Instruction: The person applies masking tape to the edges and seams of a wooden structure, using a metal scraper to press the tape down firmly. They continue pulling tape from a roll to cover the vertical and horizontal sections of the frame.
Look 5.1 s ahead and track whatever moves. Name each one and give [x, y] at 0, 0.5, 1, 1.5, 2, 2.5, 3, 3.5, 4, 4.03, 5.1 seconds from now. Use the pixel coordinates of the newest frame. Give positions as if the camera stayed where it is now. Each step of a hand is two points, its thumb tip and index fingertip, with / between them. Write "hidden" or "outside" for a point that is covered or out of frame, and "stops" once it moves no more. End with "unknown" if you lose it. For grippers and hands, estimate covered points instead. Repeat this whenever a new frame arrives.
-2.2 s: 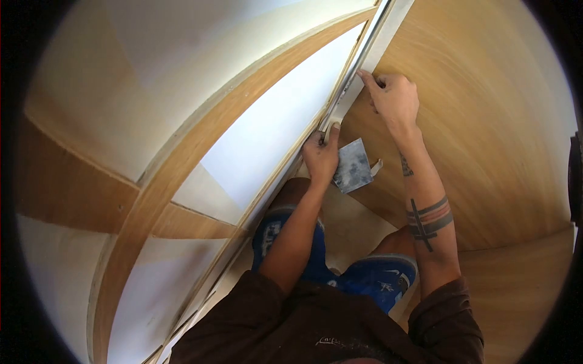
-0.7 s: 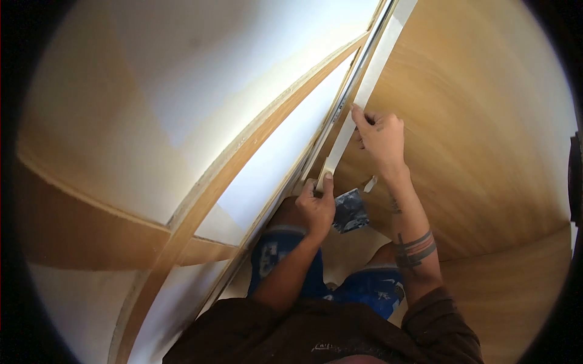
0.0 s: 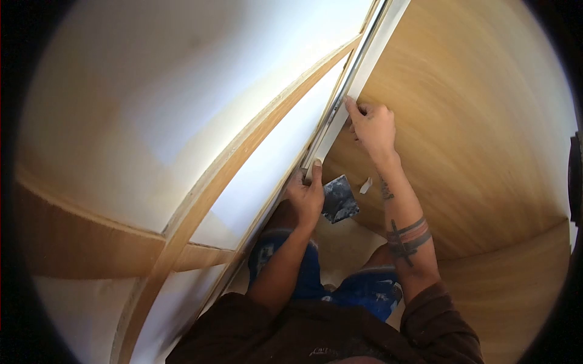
right hand: [348, 99]/[355, 120] [367, 44]/[378, 72] [379, 34]/[384, 63] [379, 34]/[383, 60] [379, 36]/[385, 65] [396, 10]/[413, 35] [362, 79]/[375, 107] [354, 91]/[365, 110] [355, 88]/[362, 110] stops

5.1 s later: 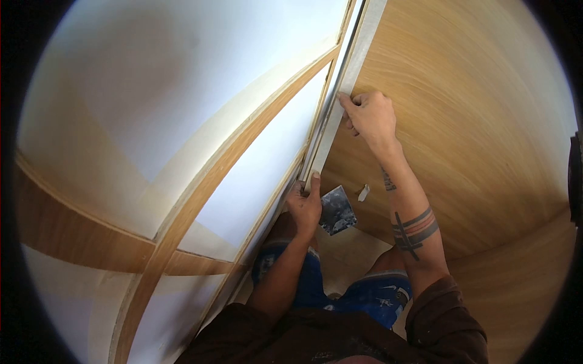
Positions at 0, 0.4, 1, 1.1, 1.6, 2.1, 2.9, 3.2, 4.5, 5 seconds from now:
right hand: [342, 95]/[349, 114] [343, 94]/[351, 114] [359, 43]/[375, 67] [362, 31]/[380, 57] [342, 97]/[358, 119] [332, 109]/[346, 127] [333, 109]/[345, 128] [333, 109]/[344, 129] [334, 109]/[344, 126] [343, 46]/[358, 66]

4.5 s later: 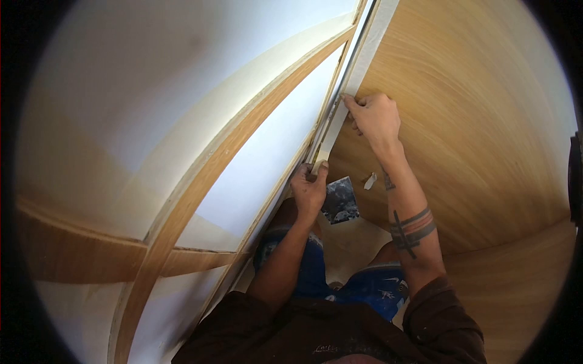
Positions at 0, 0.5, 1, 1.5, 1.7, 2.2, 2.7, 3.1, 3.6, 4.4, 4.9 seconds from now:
masking tape roll: [317, 167] [318, 158] [319, 156] [318, 157] [318, 156] [318, 157] [319, 154] stops
right hand: [347, 96]/[356, 115] [361, 31]/[376, 53] [337, 102]/[350, 119] [334, 103]/[346, 121] [322, 98]/[333, 114] [330, 99]/[341, 116] [331, 95]/[344, 113] [334, 97]/[346, 113] stops

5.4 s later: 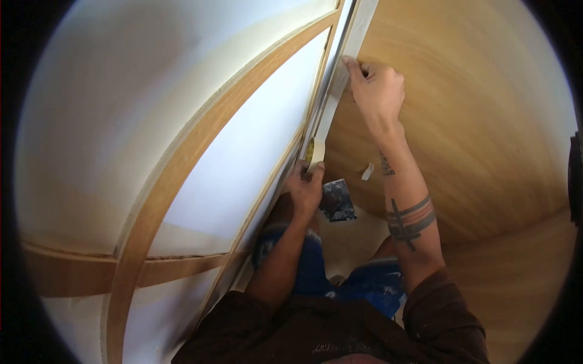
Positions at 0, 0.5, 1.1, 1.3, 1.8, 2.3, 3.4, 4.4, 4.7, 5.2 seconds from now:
metal scraper: [337, 200] [336, 201] [335, 201] [335, 202] [326, 205] [328, 191] [330, 185] [326, 190] stops
left hand: [319, 161]/[317, 162] [320, 160]/[317, 160] [322, 161]/[316, 159] [319, 159]/[315, 159] [320, 161]/[318, 158] [316, 152]/[318, 157] [317, 147]/[316, 157] [313, 153]/[311, 164] stops
right hand: [344, 65]/[359, 84] [327, 93]/[342, 110] [326, 111]/[339, 123] [329, 112]/[341, 125] [322, 111]/[330, 122] [323, 112]/[329, 118] [328, 102]/[334, 110] [324, 106]/[328, 113] [324, 105]/[329, 112] [326, 107]/[335, 117]

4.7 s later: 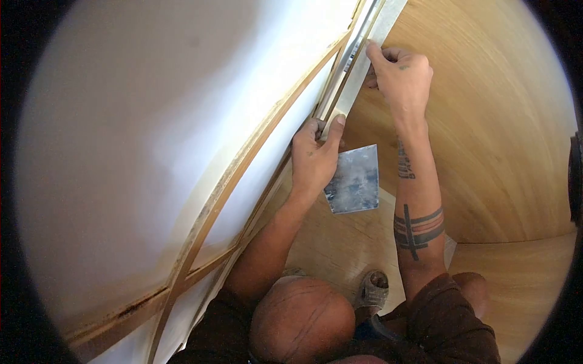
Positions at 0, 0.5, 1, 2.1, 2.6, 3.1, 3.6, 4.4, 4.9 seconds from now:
right hand: [370, 42]/[375, 60] [374, 43]/[384, 65] [381, 27]/[397, 50] [355, 66]/[364, 89] stops

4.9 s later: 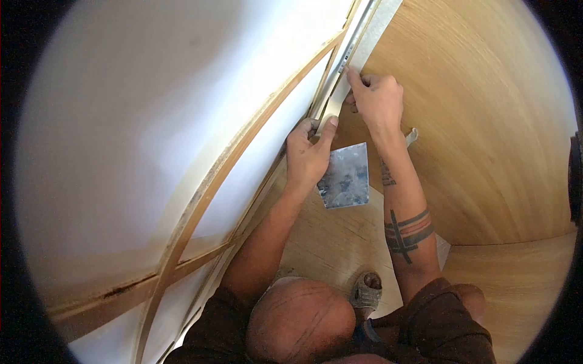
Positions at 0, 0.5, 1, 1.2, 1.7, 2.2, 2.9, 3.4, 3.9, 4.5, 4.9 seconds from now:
masking tape roll: [327, 117] [325, 116] [326, 118] [328, 117] [329, 111] [319, 146] [301, 197] [297, 191] [299, 186] stops
metal scraper: [345, 176] [345, 175] [347, 174] [347, 176] [344, 178] [336, 194] [316, 240] [314, 232] [315, 227] stops
left hand: [334, 117]/[331, 128] [333, 116]/[330, 129] [332, 118]/[329, 127] [336, 121]/[331, 128] [338, 121]/[327, 124] [328, 144]/[323, 153] [306, 192]/[306, 208] [302, 186]/[302, 203] [304, 181]/[304, 197] stops
right hand: [349, 69]/[356, 91] [347, 69]/[355, 93] [379, 25]/[394, 54] [368, 36]/[383, 65] [351, 60]/[366, 80] [354, 59]/[367, 82] [338, 99]/[353, 110] [328, 110]/[339, 124] [331, 105]/[340, 121] stops

